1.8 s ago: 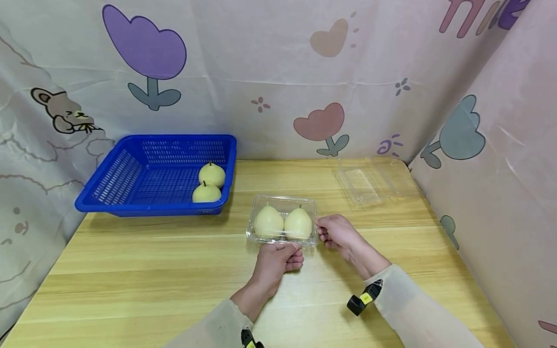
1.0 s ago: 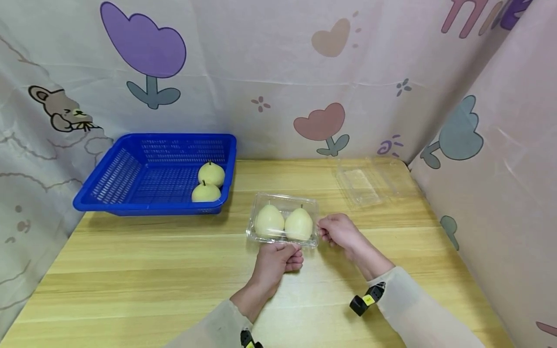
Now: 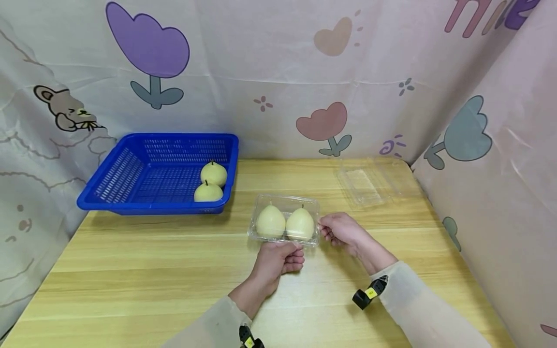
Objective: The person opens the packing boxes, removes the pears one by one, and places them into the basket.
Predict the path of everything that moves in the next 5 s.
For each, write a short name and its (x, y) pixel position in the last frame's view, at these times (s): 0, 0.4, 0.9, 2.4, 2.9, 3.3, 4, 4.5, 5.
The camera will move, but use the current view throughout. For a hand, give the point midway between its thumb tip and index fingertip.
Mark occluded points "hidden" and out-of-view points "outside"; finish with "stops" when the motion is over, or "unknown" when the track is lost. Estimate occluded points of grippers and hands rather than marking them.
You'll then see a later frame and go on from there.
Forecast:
right hand: (315, 226) (314, 227) (314, 226) (314, 228) (313, 221) (313, 221) (319, 197) (320, 187) (320, 183)

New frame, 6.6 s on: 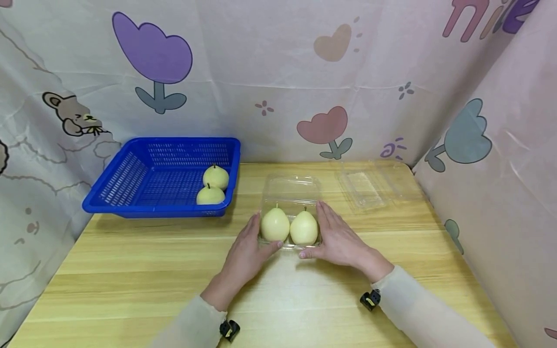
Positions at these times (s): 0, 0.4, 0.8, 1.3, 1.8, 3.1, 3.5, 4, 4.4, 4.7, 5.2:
pale yellow pear: (275, 225) (275, 225) (275, 227) (276, 229) (277, 230) (277, 221) (270, 217) (215, 186) (175, 177) (175, 183) (180, 193)
left hand: (262, 229) (262, 232) (266, 219) (272, 225) (273, 232) (272, 224) (263, 223) (209, 191) (170, 181) (169, 187) (173, 197)

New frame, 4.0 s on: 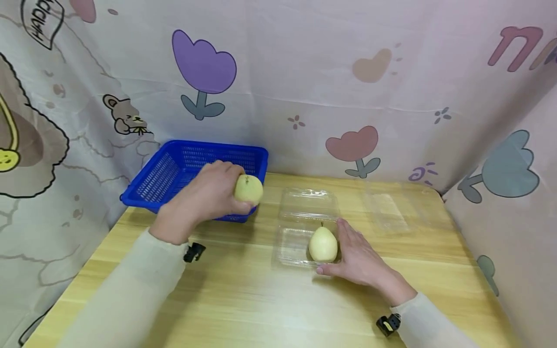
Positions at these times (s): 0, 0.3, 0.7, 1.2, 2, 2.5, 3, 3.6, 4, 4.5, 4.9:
pale yellow pear: (248, 190) (211, 179) (209, 185) (211, 195) (208, 199) stops
left hand: (239, 195) (204, 182) (201, 187) (203, 198) (199, 198) (197, 198) (196, 187) (230, 181) (249, 192) (277, 206) (308, 231)

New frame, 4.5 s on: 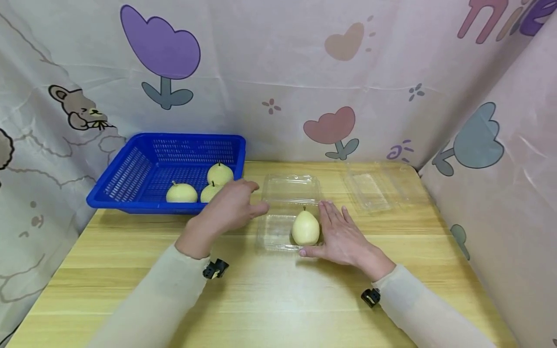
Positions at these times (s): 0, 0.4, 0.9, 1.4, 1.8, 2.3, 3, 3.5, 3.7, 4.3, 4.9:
pale yellow pear: (305, 228) (305, 228) (307, 229) (307, 229) (304, 229) (296, 230) (293, 226) (288, 214) (276, 199) (208, 158) (190, 162)
left hand: (256, 198) (290, 220) (302, 232) (306, 228) (302, 233) (293, 234) (288, 228) (281, 217) (269, 205) (201, 161) (179, 159)

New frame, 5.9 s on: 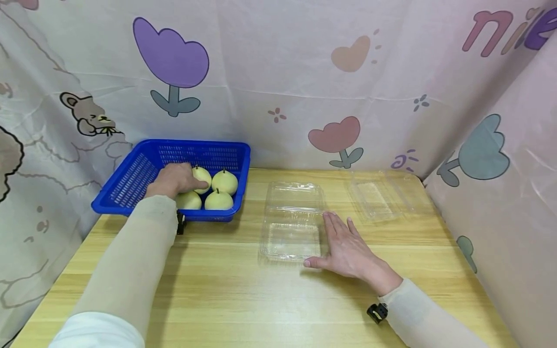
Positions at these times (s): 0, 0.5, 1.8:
left hand: (191, 183) (192, 187) (194, 167)

